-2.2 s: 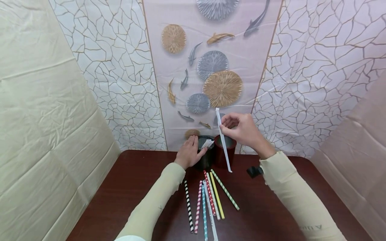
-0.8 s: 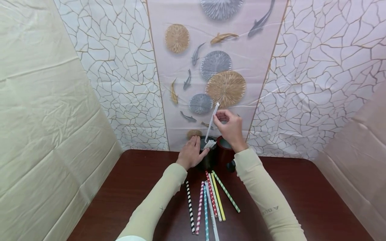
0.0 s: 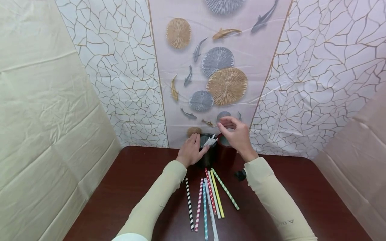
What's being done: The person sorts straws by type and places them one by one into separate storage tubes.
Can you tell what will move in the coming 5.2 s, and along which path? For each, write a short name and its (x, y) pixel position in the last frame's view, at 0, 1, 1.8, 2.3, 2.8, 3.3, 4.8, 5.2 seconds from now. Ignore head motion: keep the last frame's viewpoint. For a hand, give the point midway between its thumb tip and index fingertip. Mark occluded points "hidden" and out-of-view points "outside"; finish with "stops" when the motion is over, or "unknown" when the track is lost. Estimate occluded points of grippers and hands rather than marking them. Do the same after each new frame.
white paper-wrapped straw: (211, 210) (211, 210) (211, 210) (211, 210) (211, 209) (215, 209) (230, 172) (232, 153)
right hand: (222, 122) (221, 160) (211, 188) (210, 191) (210, 190) (213, 192) (231, 159) (236, 142)

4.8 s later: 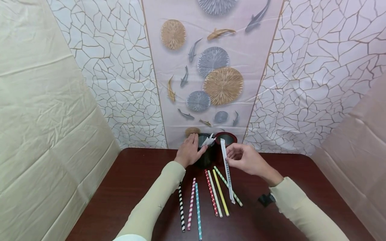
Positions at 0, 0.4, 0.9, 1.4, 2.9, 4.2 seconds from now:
white paper-wrapped straw: (228, 171) (229, 152) (226, 119) (212, 112) hidden hidden
right hand: (229, 158) (232, 141) (232, 112) (219, 105) (229, 118) (230, 137)

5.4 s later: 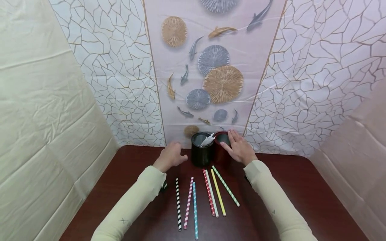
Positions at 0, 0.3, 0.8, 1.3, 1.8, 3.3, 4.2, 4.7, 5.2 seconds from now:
black and white striped straw: (178, 204) (178, 204) (178, 204) (178, 204) (177, 203) (189, 155) (210, 117) (219, 121) (225, 135)
left hand: (187, 155) (182, 167) (180, 181) (181, 182) (181, 182) (192, 134) (209, 98) (218, 102) (223, 112)

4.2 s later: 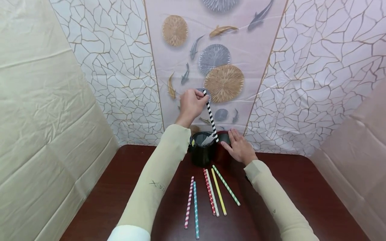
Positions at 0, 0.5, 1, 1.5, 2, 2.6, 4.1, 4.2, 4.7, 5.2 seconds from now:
black and white striped straw: (211, 116) (220, 120) (226, 134) stops
pink and white striped straw: (189, 202) (189, 202) (189, 202) (189, 202) (189, 202) (189, 202) (189, 200) (190, 199) (189, 192) (190, 177)
left hand: (210, 97) (219, 101) (224, 112) (210, 117) (195, 140) (190, 168) (195, 181) (195, 180) (195, 175) (196, 160)

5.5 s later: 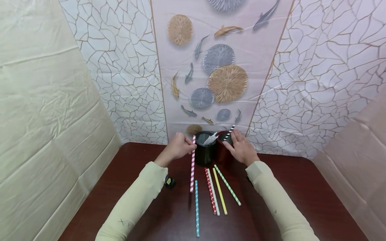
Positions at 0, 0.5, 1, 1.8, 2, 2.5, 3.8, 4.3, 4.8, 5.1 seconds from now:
pink and white striped straw: (193, 164) (200, 138) (215, 113) (225, 130) (225, 131) (220, 138) stops
left hand: (199, 147) (205, 122) (217, 100) (225, 118) (227, 121) (220, 122) (196, 170) (198, 186) stops

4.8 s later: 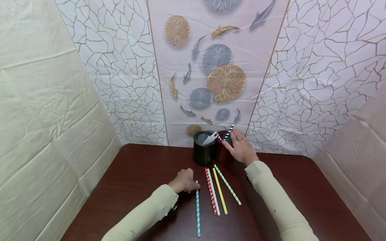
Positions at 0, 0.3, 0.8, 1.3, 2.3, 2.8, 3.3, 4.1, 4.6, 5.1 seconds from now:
blue and white striped straw: (198, 208) (197, 208) (196, 208) (194, 201) (194, 164) (203, 144) (213, 124) (220, 122) (224, 130) (222, 138)
left hand: (200, 185) (199, 184) (199, 184) (196, 179) (194, 144) (201, 123) (211, 104) (220, 104) (225, 115) (218, 113)

